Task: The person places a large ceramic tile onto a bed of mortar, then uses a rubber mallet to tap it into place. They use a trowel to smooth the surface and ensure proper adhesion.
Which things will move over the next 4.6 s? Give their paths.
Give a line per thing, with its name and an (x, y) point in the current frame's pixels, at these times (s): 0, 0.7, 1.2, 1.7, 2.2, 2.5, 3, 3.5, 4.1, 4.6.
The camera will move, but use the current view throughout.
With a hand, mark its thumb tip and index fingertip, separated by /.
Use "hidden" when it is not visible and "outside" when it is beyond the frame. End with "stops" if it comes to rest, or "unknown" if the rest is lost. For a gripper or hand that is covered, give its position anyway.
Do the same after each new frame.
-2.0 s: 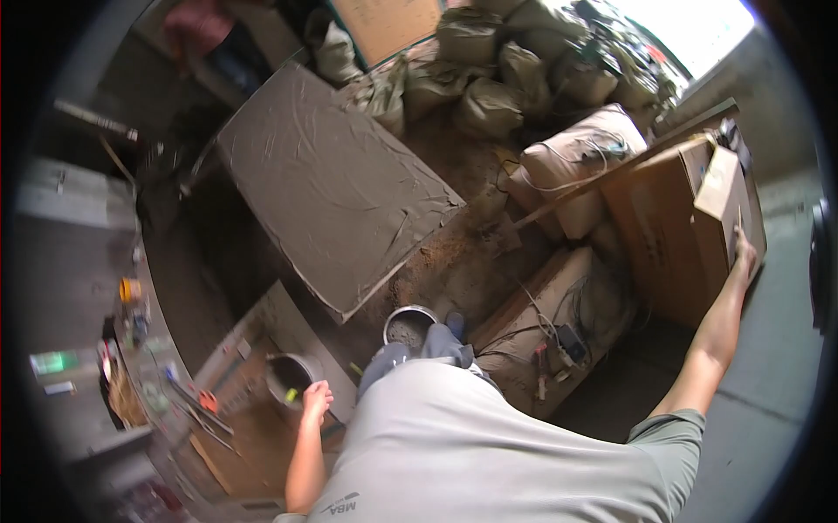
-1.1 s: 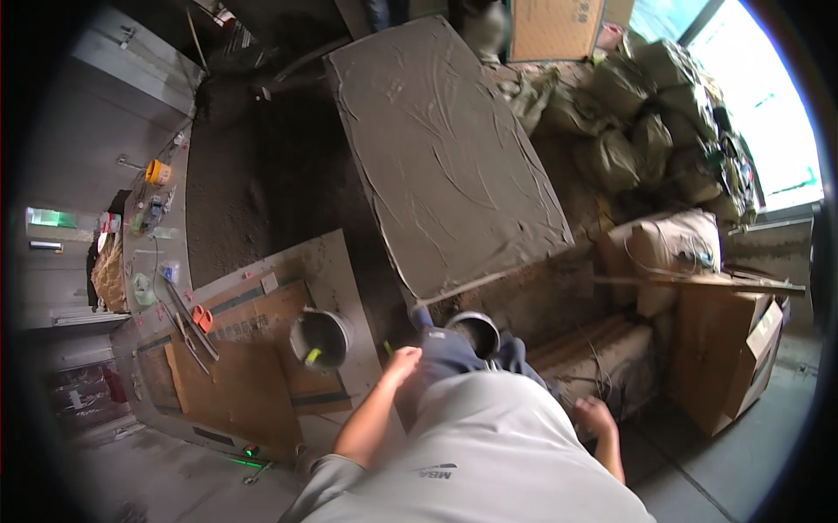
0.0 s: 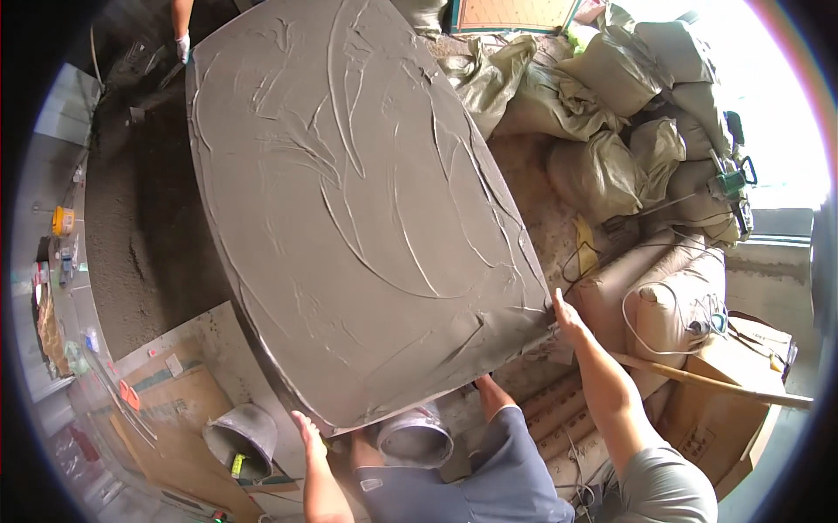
large ceramic tile: (360, 216) (417, 182) (500, 167) (525, 160) (533, 152) (562, 160) (586, 166) (591, 144) (634, 333) (552, 359)
left hand: (306, 394)/(316, 400) (338, 394)/(348, 400) (412, 383)/(417, 388) (441, 382)/(449, 385) (452, 377)/(457, 380) (475, 364)/(485, 367) (478, 356)/(500, 354) (489, 372)/(487, 364) (394, 449)/(394, 441) (529, 495)/(522, 484)
right hand: (578, 294)/(575, 299) (613, 291)/(605, 312) (706, 303)/(703, 290) (735, 305)/(733, 287) (747, 298)/(742, 279) (771, 274)/(763, 273) (810, 325)/(791, 325) unknown

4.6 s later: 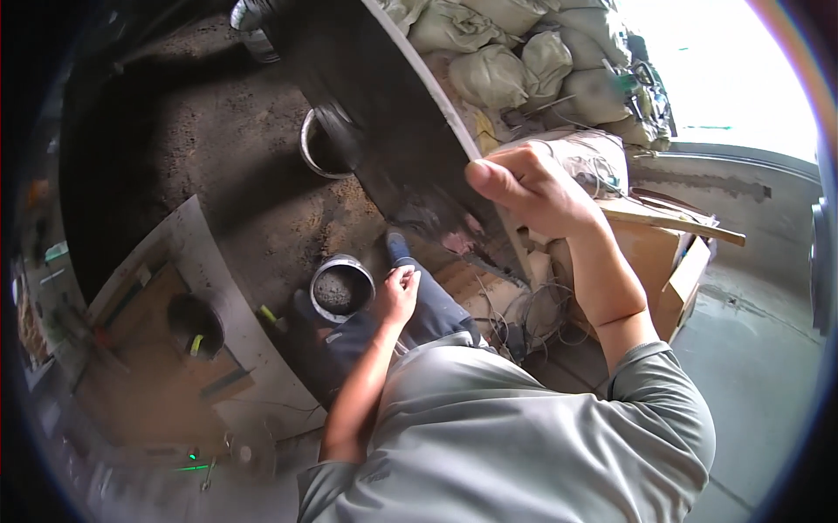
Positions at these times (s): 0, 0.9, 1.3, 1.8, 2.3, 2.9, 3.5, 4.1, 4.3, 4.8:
large ceramic tile: (380, 111) (292, 41) (304, 49) (247, 163) (202, 183) (231, 138) (168, 138) (120, 146) (94, 158) (58, 224)
left hand: (419, 272)/(412, 267) (432, 245)/(422, 238) (424, 247)/(420, 241) (395, 279)/(391, 278) (308, 312)/(317, 303) (273, 294)/(285, 294) (209, 278)/(216, 277) (154, 268)/(165, 263) (124, 272)/(133, 269) (98, 282)/(106, 279)
right hand: (473, 173)/(510, 195) (469, 185)/(483, 205) (431, 151)/(430, 182) (381, 202)/(387, 209) (367, 210)/(384, 215) (396, 216)/(414, 222) (316, 212)/(330, 225) (228, 174)/(241, 192) (190, 178)/(205, 191) (75, 263)/(89, 269)

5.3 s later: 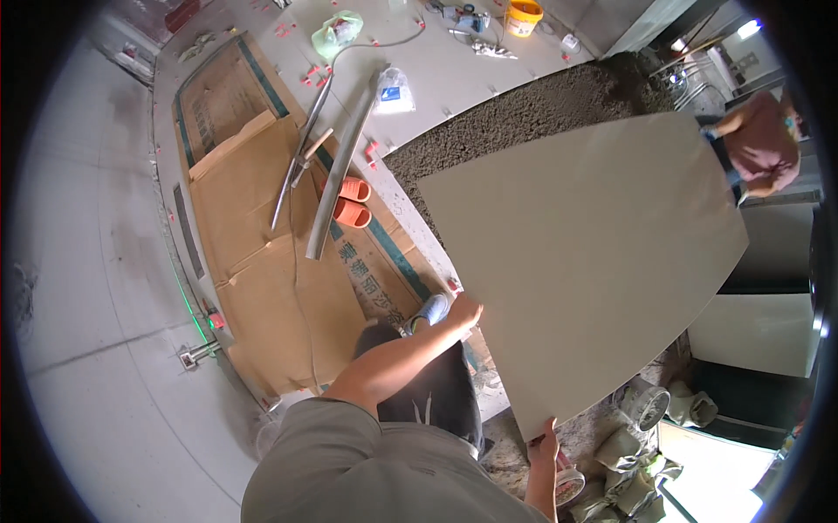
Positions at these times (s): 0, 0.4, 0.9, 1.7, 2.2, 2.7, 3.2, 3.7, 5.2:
large ceramic tile: (596, 248) (564, 202) (524, 196) (492, 183) (500, 177) (488, 182) (486, 180) (482, 185) (486, 171)
left hand: (478, 301)/(477, 305) (459, 230)/(453, 235) (447, 211)/(448, 225) (432, 213)/(430, 217) (427, 216)/(425, 219) (424, 215)/(422, 218) (425, 214)/(423, 216) (416, 210)/(409, 222) (420, 211)/(404, 217)
right hand: (555, 415)/(543, 413) (533, 353)/(522, 360) (513, 308)/(505, 317) (488, 287)/(483, 294) (485, 285)/(480, 294) (482, 282)/(477, 291) (482, 280)/(477, 288) (479, 283)/(475, 288) (503, 287)/(498, 287)

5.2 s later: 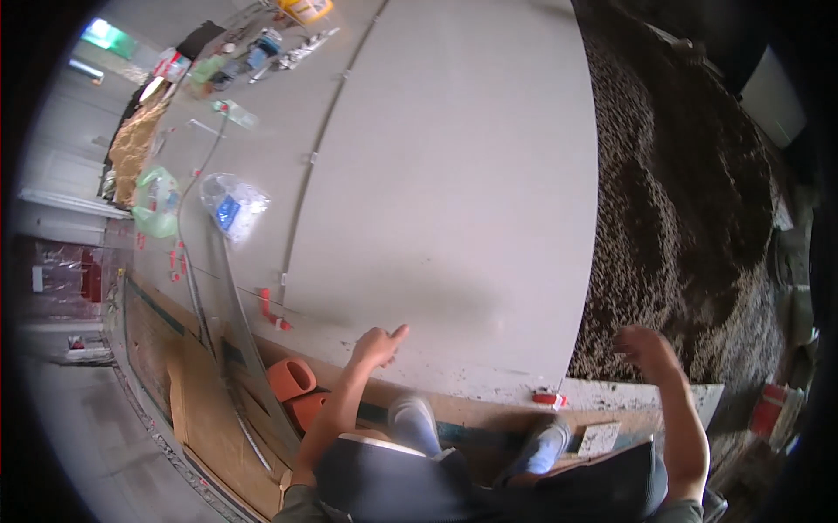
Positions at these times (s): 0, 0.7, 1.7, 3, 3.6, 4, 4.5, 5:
left hand: (406, 325)/(392, 354) (449, 318)/(438, 337) (460, 435)/(461, 381) outside (146, 437)/(158, 433) (87, 309)/(94, 315) (128, 203)/(129, 205) (161, 177)/(158, 186)
right hand: (632, 328)/(622, 332) (615, 357)/(624, 363) (598, 484)/(613, 435) unknown

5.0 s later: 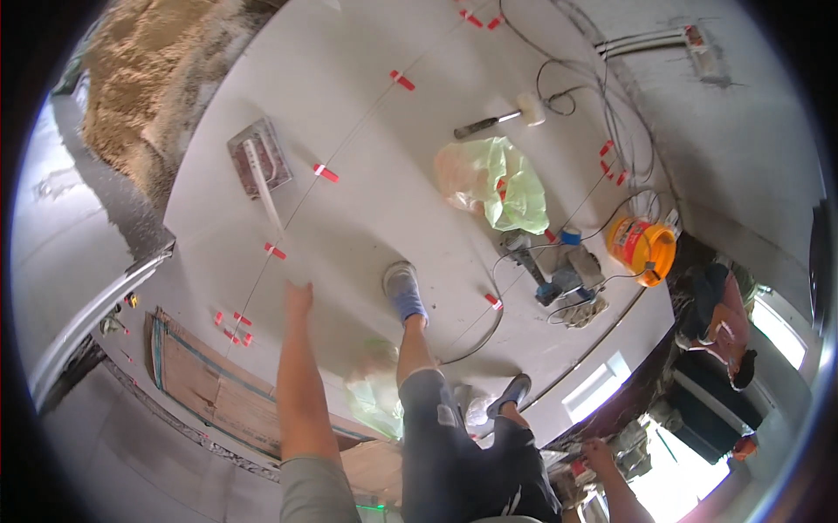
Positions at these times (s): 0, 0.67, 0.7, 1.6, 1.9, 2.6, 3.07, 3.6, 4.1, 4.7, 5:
rubber tapping float with white handle: (259, 165) (307, 175) (331, 185) (590, 422) (586, 396) (582, 374) (580, 376) (576, 378) (571, 379) (574, 376) (578, 376)
dirty white rag: (584, 311) (584, 311) (584, 311) (584, 311) (584, 311) (608, 291) (601, 291) (618, 285) (634, 255) (622, 263) (607, 286)
left hand: (305, 283)/(281, 279) (270, 192)/(265, 196) (285, 218)/(281, 220) (595, 425)/(596, 401) (581, 312)/(592, 301) (608, 276)/(612, 276) (601, 282)/(606, 273) (618, 278)/(624, 273) (646, 248)/(649, 246) (630, 252)/(636, 247) (598, 276)/(609, 271)
right hand: (582, 447)/(582, 444) (488, 500)/(483, 501) (486, 501)/(480, 501) (581, 428)/(579, 429) (579, 404)/(574, 406) (569, 386)/(565, 387) (564, 392)/(562, 393) (562, 394)/(559, 396) (558, 395)/(556, 397) (561, 393)/(558, 394) (563, 389)/(560, 390)

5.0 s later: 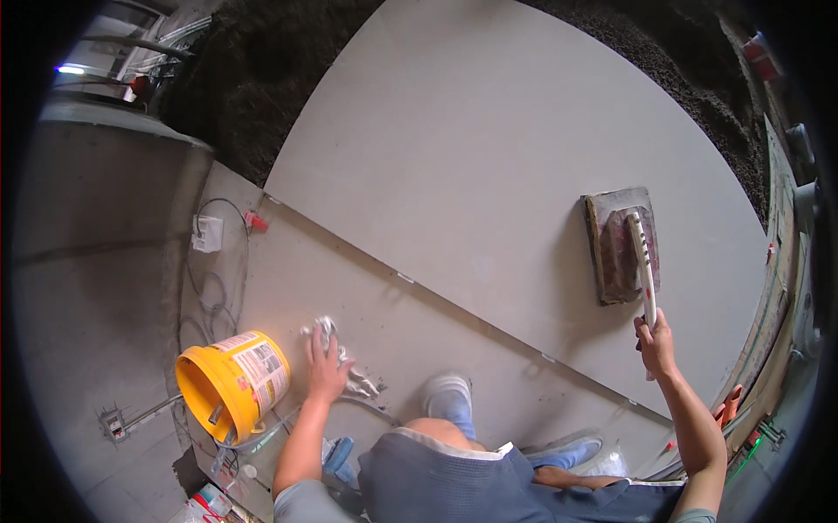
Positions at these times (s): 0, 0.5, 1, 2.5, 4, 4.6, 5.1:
rubber tapping float with white handle: (626, 251) (626, 252) (625, 257) (703, 319) (678, 284) (745, 281) (744, 298)
dirty white rag: (340, 358) (427, 125) (338, 99) hidden hidden hidden hidden
left hand: (345, 356)/(329, 332) (442, 139)/(442, 116) (370, 105)/(361, 93) (512, 216)/(501, 165) (601, 282)/(607, 249) (605, 289)/(613, 256) (604, 289)/(615, 256)
right hand: (641, 320)/(645, 323) (640, 319)/(644, 323) (639, 330)/(641, 333) (695, 338)/(673, 353) (659, 329)/(638, 333) (739, 298)/(724, 305) (739, 321)/(721, 325)

